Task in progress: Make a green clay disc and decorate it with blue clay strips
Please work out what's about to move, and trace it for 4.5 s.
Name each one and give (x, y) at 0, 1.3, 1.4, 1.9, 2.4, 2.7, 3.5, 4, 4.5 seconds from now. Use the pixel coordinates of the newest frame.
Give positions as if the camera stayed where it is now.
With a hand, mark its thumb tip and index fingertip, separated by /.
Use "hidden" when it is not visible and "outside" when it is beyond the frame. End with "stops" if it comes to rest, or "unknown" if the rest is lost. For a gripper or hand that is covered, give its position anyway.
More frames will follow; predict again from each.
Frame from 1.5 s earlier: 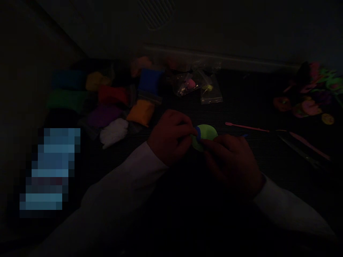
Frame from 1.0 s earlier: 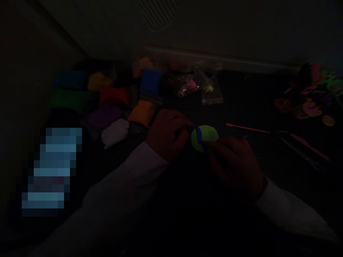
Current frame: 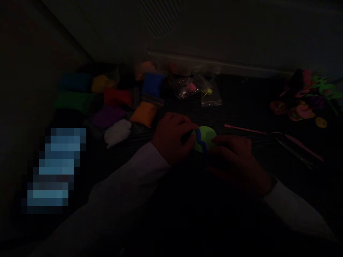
long blue clay strip: (201, 142) (210, 122) (211, 122) (209, 122) (205, 130) (200, 127) (204, 129) (229, 158) (264, 170)
short blue clay piece: hidden hidden hidden hidden hidden hidden hidden (208, 116) (250, 148)
left hand: (195, 137)/(198, 128) (203, 146)/(203, 126) (202, 140)/(202, 128) (198, 132)/(197, 128) (196, 131)/(197, 126) (195, 129)/(194, 112) (203, 135)/(201, 130) (204, 127)/(202, 120) (248, 145)/(245, 143)
right hand: (209, 167)/(207, 152) (224, 113)/(220, 115) (229, 110)/(225, 111) (224, 115)/(225, 107) (219, 130)/(216, 122) (207, 137)/(206, 135) (204, 138)/(201, 136) (233, 164)/(228, 156) (275, 165)/(269, 157)

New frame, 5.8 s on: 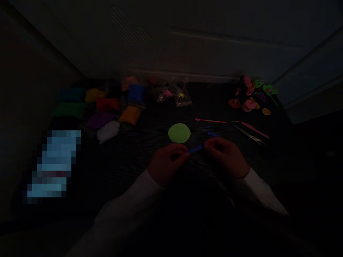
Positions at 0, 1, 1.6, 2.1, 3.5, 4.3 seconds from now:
pink plastic clay knife: (255, 130) (253, 125) (193, 158) (193, 160) hidden (242, 140)
left hand: (190, 155)/(188, 151) (177, 164)/(180, 156) (179, 166)/(183, 156) (181, 166)/(185, 156) (181, 160)/(180, 159) (213, 134)/(215, 135)
right hand: (205, 147)/(204, 145) (258, 130)/(258, 128) (198, 169)/(190, 156) (197, 171)/(189, 159) unknown

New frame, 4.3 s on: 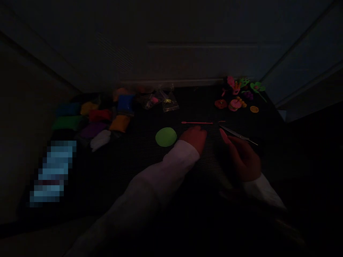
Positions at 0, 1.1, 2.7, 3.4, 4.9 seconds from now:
pink plastic clay knife: (227, 140) (225, 140) (221, 139) (201, 138) (204, 141)
left hand: (199, 136)/(202, 137) (154, 116)/(159, 113) (145, 119)/(146, 117) (149, 123)/(151, 115) (156, 132)/(157, 126)
right hand: (229, 147)/(228, 138) (229, 146)/(228, 138) (225, 147)/(226, 137) (208, 146)/(201, 135) (184, 150)/(182, 148)

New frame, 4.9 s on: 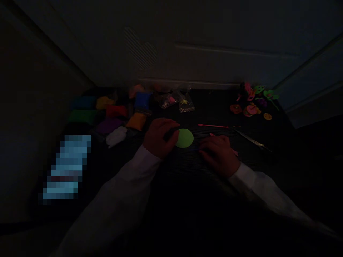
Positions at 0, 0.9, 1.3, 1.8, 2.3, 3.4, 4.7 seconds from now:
long blue clay strip: (195, 150) (189, 133) (190, 133) (190, 131) stops
left hand: (177, 133)/(179, 126) (186, 135)/(189, 133) (188, 136)/(190, 131) (186, 134)/(189, 131) (187, 134)/(189, 131) (188, 136)/(190, 131) (186, 134)/(190, 131)
right hand: (202, 152)/(200, 150) (193, 138)/(190, 129) (194, 136)/(191, 134) (193, 135)/(190, 129) (193, 134)/(191, 130) (194, 135)/(192, 131) (195, 134)/(194, 131)

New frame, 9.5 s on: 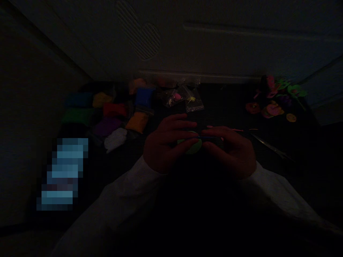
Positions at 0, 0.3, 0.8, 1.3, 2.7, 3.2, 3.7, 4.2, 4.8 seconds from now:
long blue clay strip: (203, 138) (203, 138) (202, 137) (202, 135) (192, 143) (188, 146) (190, 145) (188, 143) (187, 141)
left hand: (194, 141)/(200, 138) (196, 144)/(201, 140) (195, 142)/(201, 138) (192, 139)/(198, 136) (189, 135)/(189, 130) (187, 138)/(187, 137) (189, 139)/(190, 135) (187, 133)/(186, 130) (186, 131)/(183, 129)
right hand: (205, 146)/(202, 133) (206, 144)/(202, 139) (208, 142)/(203, 136) (209, 142)/(205, 133) (199, 144)/(198, 139) (201, 141)/(199, 138) (197, 144)/(193, 140) (192, 152)/(192, 151) (197, 149)/(189, 145)

